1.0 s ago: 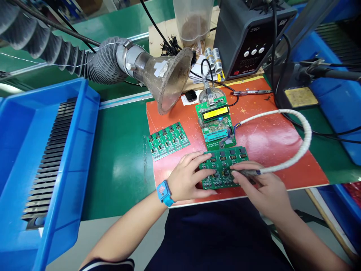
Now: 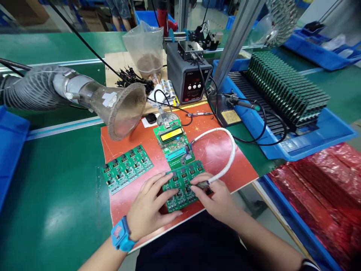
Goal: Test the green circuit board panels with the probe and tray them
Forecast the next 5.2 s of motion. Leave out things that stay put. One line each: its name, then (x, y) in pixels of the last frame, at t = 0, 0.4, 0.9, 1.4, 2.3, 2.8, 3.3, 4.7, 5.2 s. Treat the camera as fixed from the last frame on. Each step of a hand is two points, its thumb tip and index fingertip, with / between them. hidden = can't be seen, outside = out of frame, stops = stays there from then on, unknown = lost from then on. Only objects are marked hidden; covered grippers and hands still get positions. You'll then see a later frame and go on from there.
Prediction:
test probe with white wrapped cable: (203, 184) (204, 184) (206, 184) (207, 186) (196, 189) stops
left hand: (179, 209)/(178, 190) (181, 212)/(178, 191) (183, 216)/(178, 189) (183, 217)/(178, 189) (183, 216)/(178, 189) (183, 216)/(174, 191) (183, 216)/(174, 196) (183, 217)/(169, 200) (183, 217)/(170, 200)
right hand: (196, 186)/(192, 185) (195, 187)/(193, 186) (196, 187)/(194, 185) (196, 188)/(194, 185) (186, 190)/(184, 190) stops

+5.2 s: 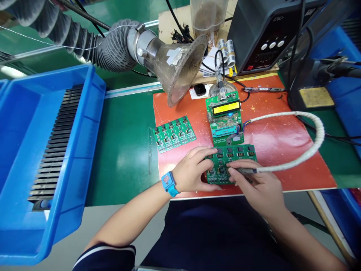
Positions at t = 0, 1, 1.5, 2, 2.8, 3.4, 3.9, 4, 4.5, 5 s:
test probe with white wrapped cable: (246, 171) (235, 173) (233, 173) (234, 174) (234, 174) (234, 173) (234, 173) (234, 173) (234, 174) (294, 164)
green circuit board panel: (231, 164) (231, 164) (231, 164) (231, 164) (231, 164) (231, 164) (231, 164) (231, 164) (230, 165) (182, 140)
left hand: (222, 191)/(210, 173) (221, 189)/(211, 172) (221, 189)/(211, 171) (221, 191)/(211, 172) (222, 190)/(214, 168) (221, 189)/(223, 151) (222, 192)/(222, 150) (223, 194)/(222, 151) (222, 189)/(224, 150) (178, 163)/(169, 124)
right hand: (233, 169)/(230, 170) (223, 171)/(219, 169) (222, 169)/(219, 169) (222, 171)/(219, 170) (222, 171)/(219, 170) (222, 171)/(219, 169) (222, 170)/(219, 169) (222, 171)/(219, 169) (221, 173)/(217, 170) (274, 164)/(272, 158)

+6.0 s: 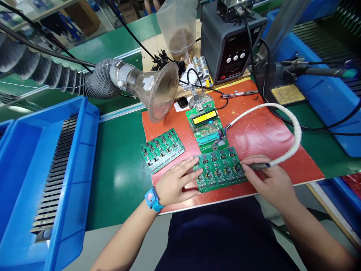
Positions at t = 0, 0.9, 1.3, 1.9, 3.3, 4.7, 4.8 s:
test probe with white wrapped cable: (259, 166) (261, 166) (260, 165) (260, 165) (254, 169) (249, 167) (249, 167)
left hand: (200, 194)/(203, 171) (201, 195)/(199, 178) stops
right hand: (244, 166)/(243, 164) (246, 168)/(244, 164) (245, 167)/(243, 164) (246, 167)/(244, 164) (241, 170)/(238, 166) (236, 168)/(233, 167) (236, 168)/(234, 167)

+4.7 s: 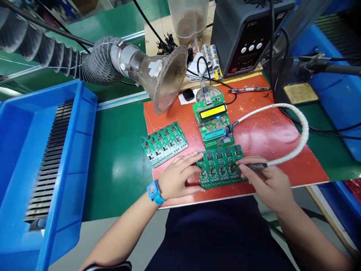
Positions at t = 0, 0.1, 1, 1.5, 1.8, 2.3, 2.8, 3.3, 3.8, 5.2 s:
test probe with white wrapped cable: (256, 166) (256, 165) (255, 166) (255, 166) (255, 166) (259, 167) (247, 170) (244, 169) stops
right hand: (242, 166)/(239, 165) (242, 166)/(239, 165) (241, 166)/(238, 164) (241, 167)/(239, 165) (240, 166)/(238, 164) (242, 167)/(240, 163) (233, 170)/(230, 167) stops

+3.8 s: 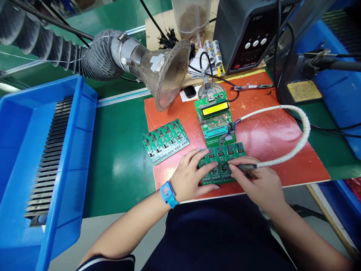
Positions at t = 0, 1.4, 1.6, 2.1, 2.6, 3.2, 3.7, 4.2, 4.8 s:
test probe with white wrapped cable: (246, 166) (246, 165) (246, 165) (247, 166) (247, 166) (248, 166) (238, 169) (235, 170) (235, 171)
left hand: (220, 190)/(217, 164) (218, 193)/(211, 167) (217, 195)/(205, 169) stops
right hand: (232, 166)/(230, 164) (232, 166)/(231, 164) (232, 166)/(230, 164) (232, 166)/(231, 164) (232, 166)/(230, 165) (234, 167)/(231, 164) (224, 169)/(222, 166) stops

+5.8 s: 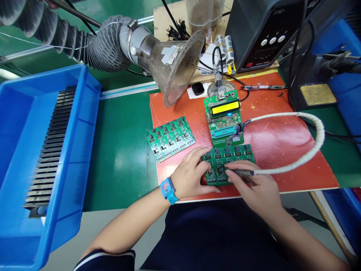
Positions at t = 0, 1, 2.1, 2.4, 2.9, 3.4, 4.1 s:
test probe with white wrapped cable: (244, 172) (244, 172) (243, 173) (234, 174) stops
right hand: (230, 171)/(227, 168) (229, 171)/(227, 168) (228, 172)/(225, 170) (220, 172)/(218, 169) stops

